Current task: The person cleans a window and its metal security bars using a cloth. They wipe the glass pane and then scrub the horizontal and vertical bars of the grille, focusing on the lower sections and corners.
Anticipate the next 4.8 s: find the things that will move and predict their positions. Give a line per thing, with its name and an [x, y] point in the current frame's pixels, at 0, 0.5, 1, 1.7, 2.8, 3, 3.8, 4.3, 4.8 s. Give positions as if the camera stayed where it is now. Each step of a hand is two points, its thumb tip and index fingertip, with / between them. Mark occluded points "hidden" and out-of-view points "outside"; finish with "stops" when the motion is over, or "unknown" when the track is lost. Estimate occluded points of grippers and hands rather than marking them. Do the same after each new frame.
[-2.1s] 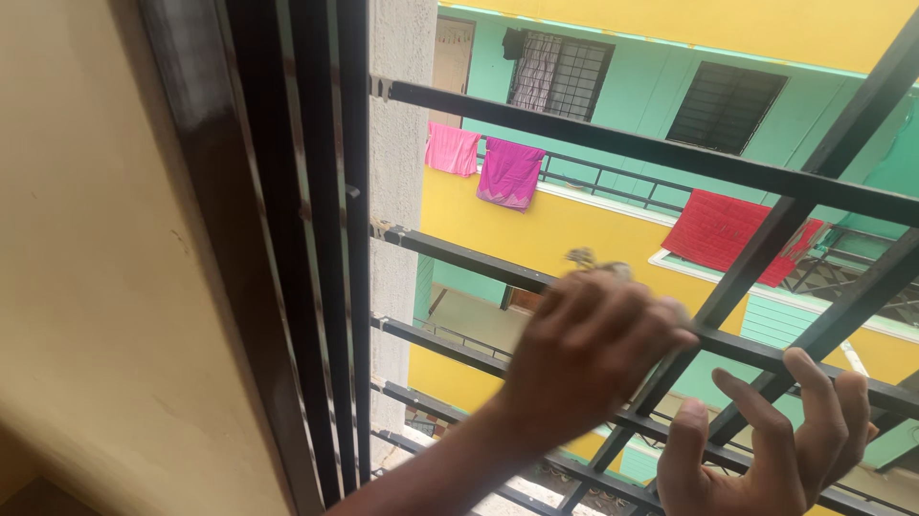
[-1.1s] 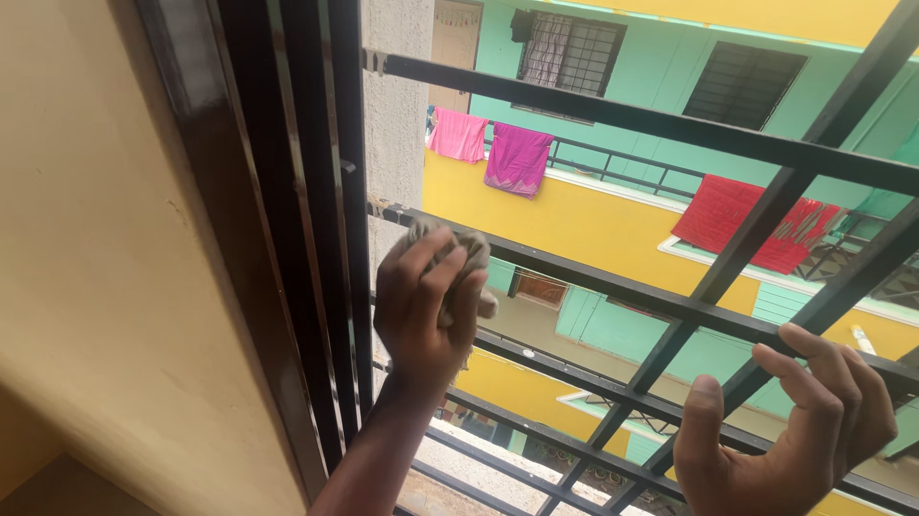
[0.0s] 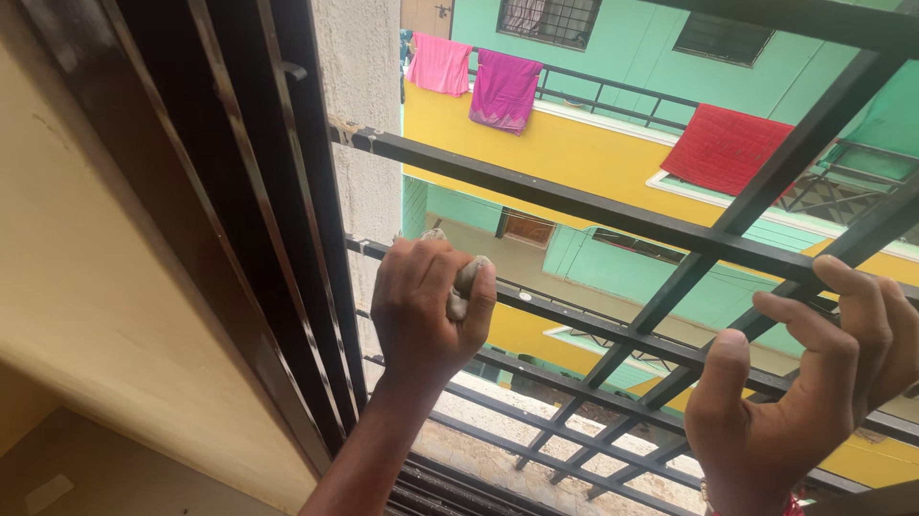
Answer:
grey frayed cleaning cloth: [457, 281] [622, 359] [419, 320] [582, 383] [564, 421] [517, 407] [549, 438] [502, 449] [529, 465]
left hand: [489, 270]/[471, 273] [643, 410]/[655, 386] [434, 340]/[425, 318] [595, 431]/[609, 400] [581, 475]/[589, 452] [543, 452]/[546, 426] [577, 469]/[580, 444] [509, 474]/[512, 445] [543, 460]/[535, 441]
right hand: [746, 338]/[766, 319] [752, 346]/[769, 321] [742, 355]/[763, 334] [631, 438]/[652, 415] [573, 483]/[595, 431] [536, 475]/[557, 410] [576, 506]/[590, 442] outside/[517, 445] outside/[548, 466]

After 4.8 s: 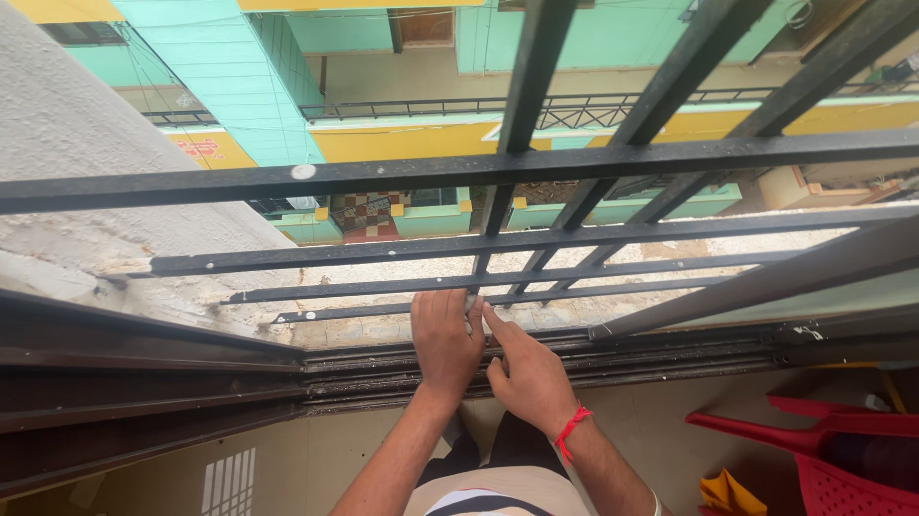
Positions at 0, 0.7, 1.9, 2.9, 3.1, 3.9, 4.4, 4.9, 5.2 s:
grey frayed cleaning cloth: [467, 312] [412, 313] [355, 311] [449, 335] [474, 344] [388, 361] [378, 376] [402, 355] [369, 375]
left hand: [479, 302]/[466, 287] [421, 312]/[410, 293] [361, 295]/[356, 302] [481, 334]/[474, 331] [494, 356]/[488, 339] [409, 379]/[406, 354] [395, 374]/[377, 356] [423, 369]/[419, 357] [376, 369]/[369, 353]
right hand: [498, 364]/[487, 304] [459, 375]/[451, 300] [508, 381]/[509, 311] [517, 375]/[521, 319] [504, 384]/[507, 330] [414, 432]/[418, 353] [404, 407]/[396, 345] [449, 409]/[470, 330] [443, 407]/[468, 332]

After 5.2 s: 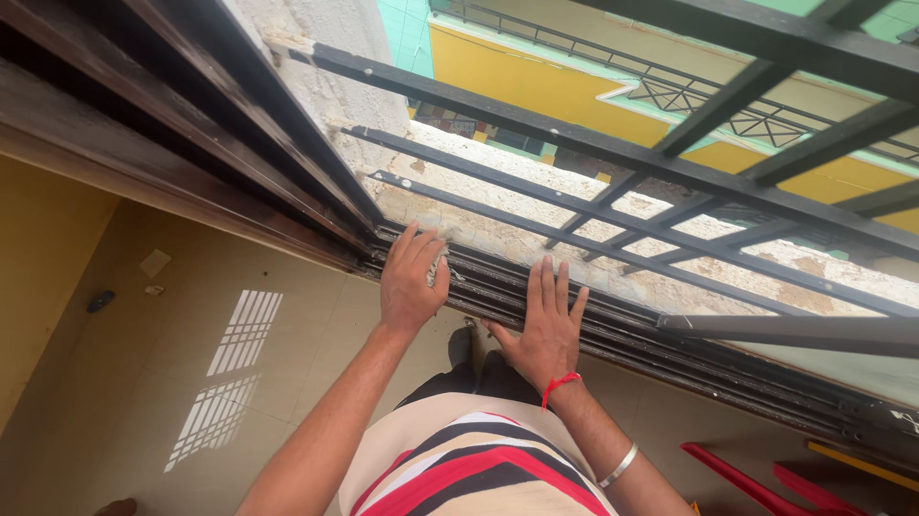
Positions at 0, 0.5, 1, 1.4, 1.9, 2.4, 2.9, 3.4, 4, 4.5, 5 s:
grey frayed cleaning cloth: [434, 264] [499, 281] [461, 277] [610, 324] [609, 319] [567, 301] [622, 329] [627, 339] [687, 360] [697, 365] [749, 385]
left hand: [442, 261]/[441, 244] [519, 292]/[522, 276] [462, 267]/[464, 255] [606, 329]/[612, 314] [615, 329]/[618, 315] [567, 314]/[568, 297] [648, 345]/[646, 318] [594, 344]/[595, 319] [656, 356]/[667, 336] [616, 344]/[625, 323] [631, 348]/[632, 325]
right hand: [487, 323]/[540, 265] [506, 328]/[532, 270] [510, 335]/[548, 280] [574, 345]/[610, 305] [578, 357]/[618, 309] [573, 357]/[627, 314] [589, 375]/[646, 339] [594, 362]/[629, 332] [651, 375]/[700, 345] [672, 371]/[700, 354] [689, 375]/[749, 363]

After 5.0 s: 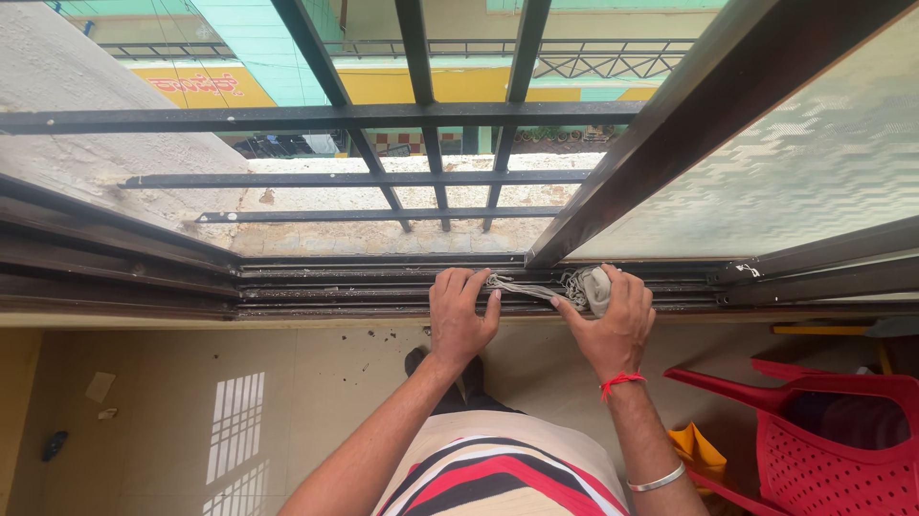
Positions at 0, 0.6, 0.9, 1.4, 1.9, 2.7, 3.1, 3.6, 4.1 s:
grey frayed cleaning cloth: [587, 288] [578, 289] [579, 289] [580, 290] [561, 293] stops
left hand: [496, 294]/[488, 272] [472, 288]/[467, 284] [462, 261]/[458, 263] [459, 274]/[458, 269] [447, 291]/[464, 268] [449, 297]/[464, 260] [449, 295]/[452, 254] stops
right hand: [558, 300]/[603, 269] [565, 294]/[590, 268] [566, 294]/[589, 267] [568, 294]/[591, 267] [510, 311]/[509, 288] [485, 308]/[477, 291] [483, 305]/[469, 285] [491, 302]/[484, 287] [487, 304]/[475, 289]

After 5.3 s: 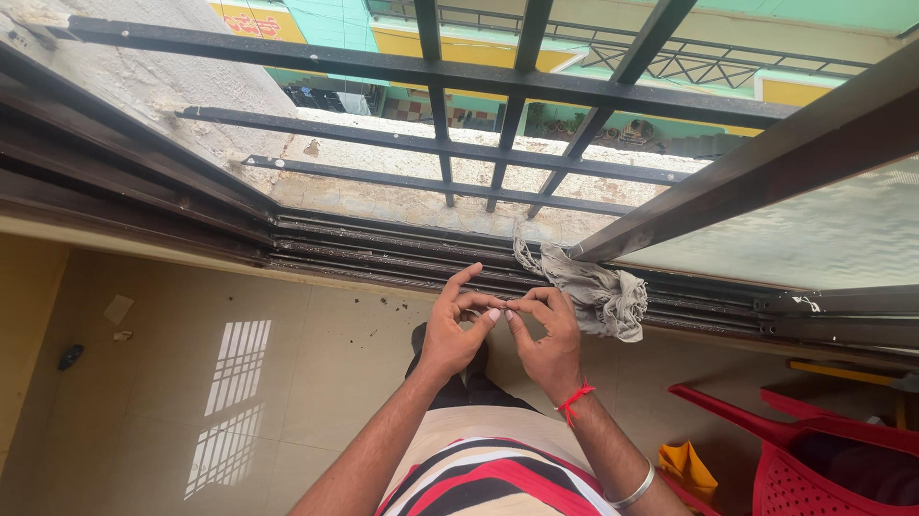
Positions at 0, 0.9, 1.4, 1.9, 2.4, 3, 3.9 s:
left hand: [495, 313]/[479, 265] [492, 328]/[476, 277] [489, 327]/[466, 275] [485, 331]/[459, 280] [486, 331]/[486, 308] [488, 326]/[491, 320] [487, 330]/[489, 324]
right hand: [509, 315]/[510, 304] [504, 324]/[500, 328] [504, 325]/[499, 323] [497, 331]/[493, 324] [499, 330]/[494, 324] [500, 327]/[497, 317] [497, 332]/[504, 321]

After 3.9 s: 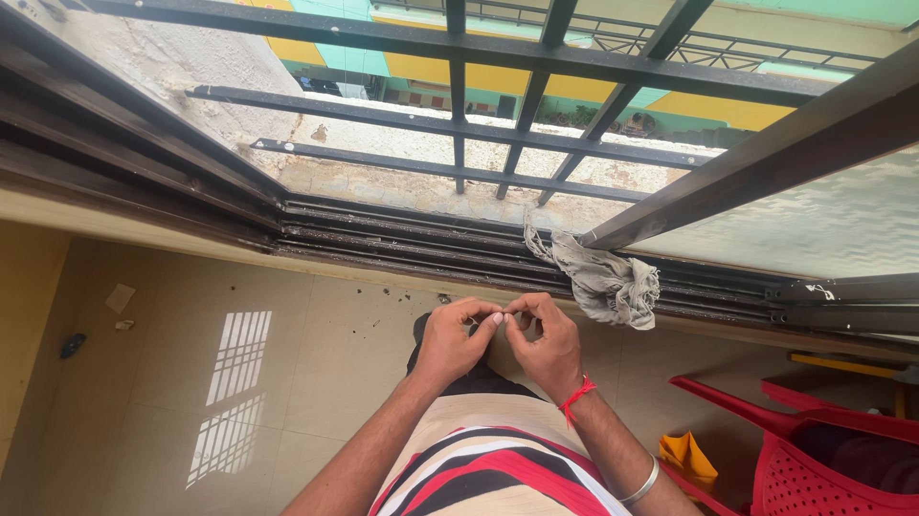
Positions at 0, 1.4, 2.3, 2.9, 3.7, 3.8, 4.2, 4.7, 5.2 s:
grey frayed cleaning cloth: [609, 282] [603, 276] [545, 278] [554, 284] [675, 289] [678, 290] [572, 280] [726, 298] [714, 303]
left hand: [497, 317]/[499, 311] [472, 315]/[461, 312] [489, 304]/[485, 278] [515, 298]/[524, 289] [540, 305]/[539, 290] [545, 297]/[544, 282] [538, 304]/[538, 290] [527, 305]/[526, 290] [523, 310]/[521, 298]
right hand: [507, 319]/[515, 308] [573, 285]/[584, 269] [555, 299]/[542, 276] [576, 306]/[565, 282] [655, 303]/[681, 278] [647, 294]/[696, 276] [540, 297]/[546, 264] [700, 298]/[728, 291] [693, 311]/[707, 293]

